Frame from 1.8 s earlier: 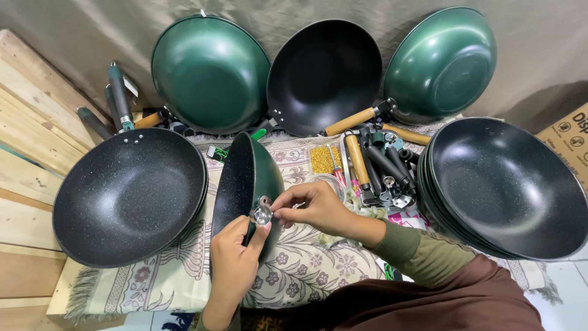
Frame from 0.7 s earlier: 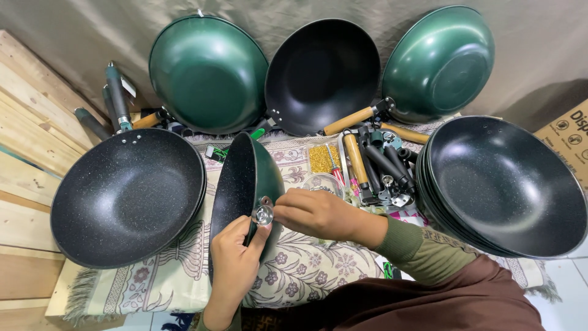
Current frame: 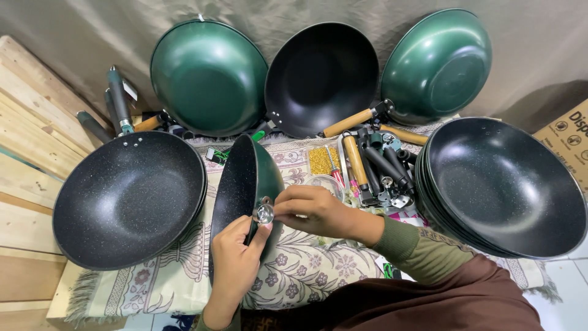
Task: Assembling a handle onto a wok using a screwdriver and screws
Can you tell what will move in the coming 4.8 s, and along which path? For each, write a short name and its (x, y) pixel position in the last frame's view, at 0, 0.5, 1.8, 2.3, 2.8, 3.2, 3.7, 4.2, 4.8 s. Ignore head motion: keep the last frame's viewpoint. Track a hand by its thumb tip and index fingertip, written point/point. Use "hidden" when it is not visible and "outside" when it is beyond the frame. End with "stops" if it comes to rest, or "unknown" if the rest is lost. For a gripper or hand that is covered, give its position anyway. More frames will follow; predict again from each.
right hand: (276, 217)/(272, 213) (276, 215)/(274, 208) (288, 205)/(276, 206) (279, 210)/(277, 208) (278, 214)/(275, 211) (280, 214)/(273, 213) (274, 220)/(276, 207) (278, 219)/(271, 214) (280, 219)/(276, 214)

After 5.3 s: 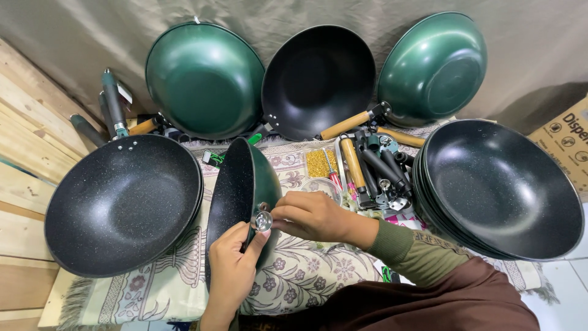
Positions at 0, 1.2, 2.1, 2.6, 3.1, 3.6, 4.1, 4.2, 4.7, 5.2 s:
left hand: (265, 228)/(249, 251) (266, 229)/(256, 250) (261, 229)/(246, 255) (262, 227)/(255, 249) (263, 228)/(261, 244) (261, 228)/(257, 247) (261, 227)/(264, 215) (260, 227)/(261, 211) stops

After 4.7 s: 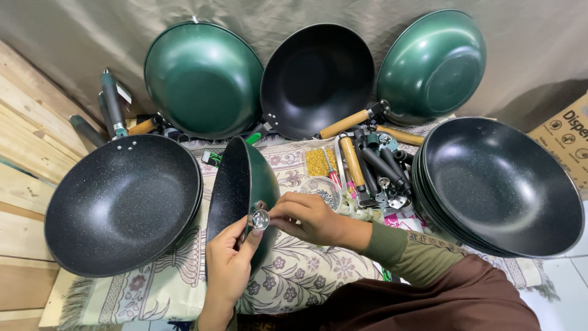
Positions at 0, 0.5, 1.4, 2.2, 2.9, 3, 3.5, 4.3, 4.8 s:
left hand: (260, 226)/(261, 209) (261, 227)/(261, 208) (263, 229)/(261, 211) (263, 228)/(260, 209) (261, 229)/(255, 208) (260, 229)/(253, 209) (261, 229)/(252, 208) (260, 228)/(252, 203) (262, 230)/(248, 199)

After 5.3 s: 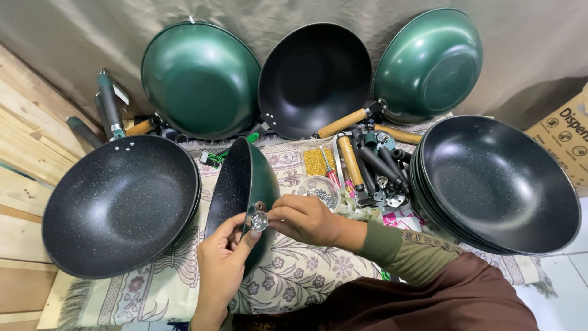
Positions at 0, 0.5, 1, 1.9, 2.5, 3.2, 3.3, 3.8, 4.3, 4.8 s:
left hand: (258, 229)/(256, 220) (255, 227)/(249, 243) (254, 228)/(246, 247) (255, 228)/(247, 246) (255, 229)/(247, 247) (266, 231)/(252, 249) (267, 234)/(260, 241) (262, 233)/(251, 227) (250, 230)/(243, 226) (253, 230)/(248, 231)
right hand: (267, 225)/(269, 215) (272, 223)/(267, 217) (274, 223)/(268, 217) (268, 224)/(269, 214) (268, 224)/(268, 215) (271, 208)/(254, 206) (270, 209)/(255, 208) (268, 203)/(260, 205) (270, 194)/(258, 186) (266, 213)/(259, 197)

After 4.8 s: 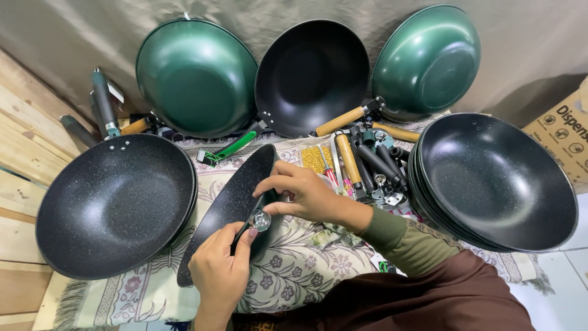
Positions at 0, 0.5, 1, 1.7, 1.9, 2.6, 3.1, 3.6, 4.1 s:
round silver handle bracket: (261, 221) (264, 220) (262, 220) (253, 221) (253, 221) (257, 222) (261, 223) (264, 224) (274, 227)
left hand: (251, 229)/(246, 230) (240, 241)/(247, 234) (251, 227)/(246, 230) (242, 229)/(238, 230) (243, 228)/(239, 232) (245, 231)/(241, 233) (249, 230)/(245, 233) (252, 231)/(248, 235) (258, 234)/(256, 235)
right hand: (264, 212)/(257, 196) (264, 211)/(265, 193) (265, 211)/(262, 192) (313, 184)/(303, 188) (308, 191)/(310, 192) (314, 185)/(312, 187) (300, 145)/(295, 145) (251, 190)/(243, 191) (272, 205)/(267, 213)

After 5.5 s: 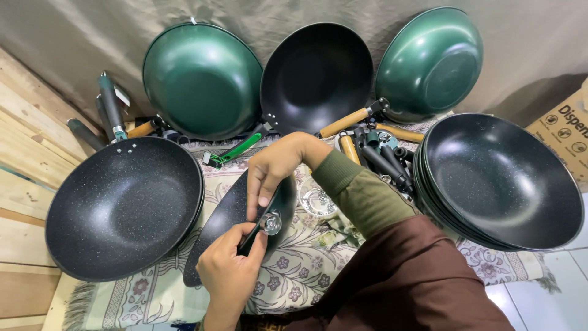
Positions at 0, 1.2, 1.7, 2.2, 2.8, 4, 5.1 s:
left hand: (260, 232)/(255, 232) (265, 234)/(269, 218) (258, 230)/(258, 214) (260, 232)/(259, 214) (259, 234)/(262, 215) stops
right hand: (263, 207)/(249, 216) (271, 202)/(259, 179) (312, 180)/(310, 184) (322, 192)/(322, 195) (322, 187)/(321, 191) (323, 183)/(323, 191) (285, 193)/(285, 192)

